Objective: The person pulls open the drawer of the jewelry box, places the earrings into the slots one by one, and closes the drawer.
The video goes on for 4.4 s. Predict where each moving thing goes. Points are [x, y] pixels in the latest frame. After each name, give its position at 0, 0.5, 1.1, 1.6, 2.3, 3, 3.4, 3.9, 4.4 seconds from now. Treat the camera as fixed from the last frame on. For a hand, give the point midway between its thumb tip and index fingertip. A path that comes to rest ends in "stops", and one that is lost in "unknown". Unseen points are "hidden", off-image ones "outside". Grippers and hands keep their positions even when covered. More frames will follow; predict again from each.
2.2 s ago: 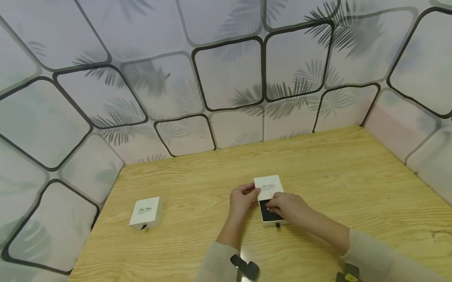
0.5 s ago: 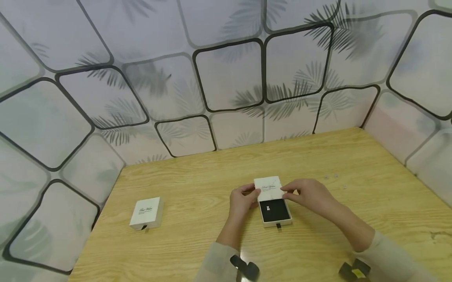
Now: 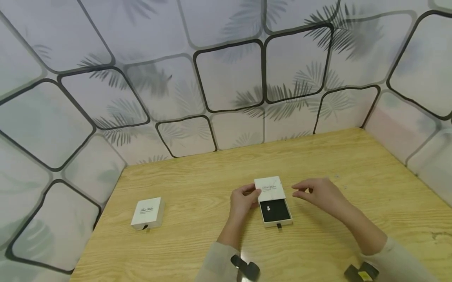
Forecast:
small silver earring: [346, 187] [346, 187] [346, 187] [346, 187] [346, 187] [345, 186] [344, 187] [342, 187] [336, 183]
right hand: [293, 191] [302, 186] [316, 181] [332, 180] [344, 181] [343, 183] [341, 186] [341, 186] [335, 180]

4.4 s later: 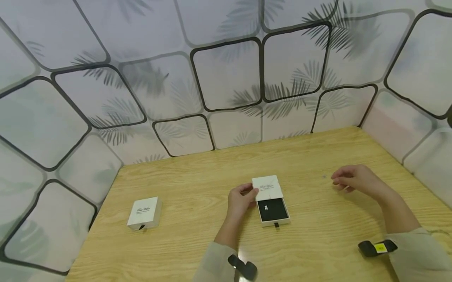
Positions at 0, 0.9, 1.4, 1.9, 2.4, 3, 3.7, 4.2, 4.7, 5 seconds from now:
small silver earring: [333, 182] [316, 185] [307, 189] [300, 193] [292, 195] [283, 199] [277, 205] stops
right hand: [333, 179] [315, 184] [306, 189] [299, 194] [290, 196] [281, 200] [275, 206] stops

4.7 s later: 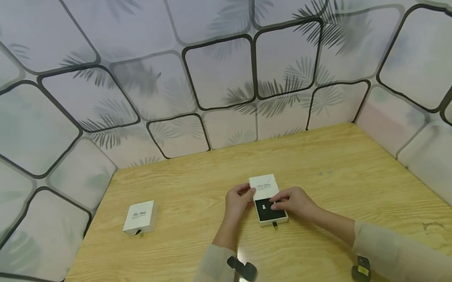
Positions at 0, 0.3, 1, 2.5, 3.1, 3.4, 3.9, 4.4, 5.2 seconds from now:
right hand: [270, 205] [270, 205] [270, 204] [271, 202] [277, 200] [283, 212] [290, 225] [282, 224] [273, 222]

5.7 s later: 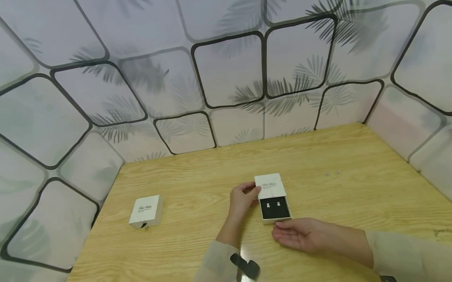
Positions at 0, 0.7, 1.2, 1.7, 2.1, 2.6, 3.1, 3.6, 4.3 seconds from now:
white jewelry box with sliding drawer: [272, 196] [272, 195] [271, 192] [271, 192] [271, 190] stops
right hand: [275, 224] [275, 220] [274, 216] [273, 211] [272, 210] [272, 207] [271, 203] [272, 201] [285, 201]

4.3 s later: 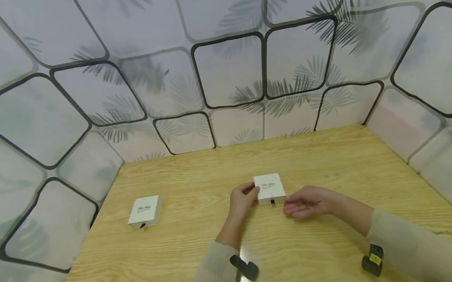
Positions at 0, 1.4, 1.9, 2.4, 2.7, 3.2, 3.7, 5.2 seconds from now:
white jewelry box with sliding drawer: [269, 188] [265, 186] [262, 183] [259, 176] [259, 173] [257, 167] [254, 163] [253, 156]
left hand: [257, 185] [253, 182] [250, 178] [247, 171] [246, 168] [244, 163] [244, 160] [243, 158]
right hand: [284, 202] [273, 181] [271, 177] [268, 170] [266, 167] [264, 162] [263, 158] [261, 155]

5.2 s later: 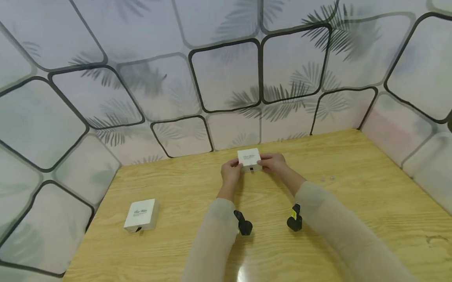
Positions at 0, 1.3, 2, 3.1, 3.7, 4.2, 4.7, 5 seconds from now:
left hand: [240, 162] [238, 168] [237, 177] [207, 188] [184, 189] [159, 199] [135, 201] [124, 201]
right hand: [258, 159] [264, 164] [261, 173] [244, 179] [228, 179] [213, 184] [199, 190] [193, 190]

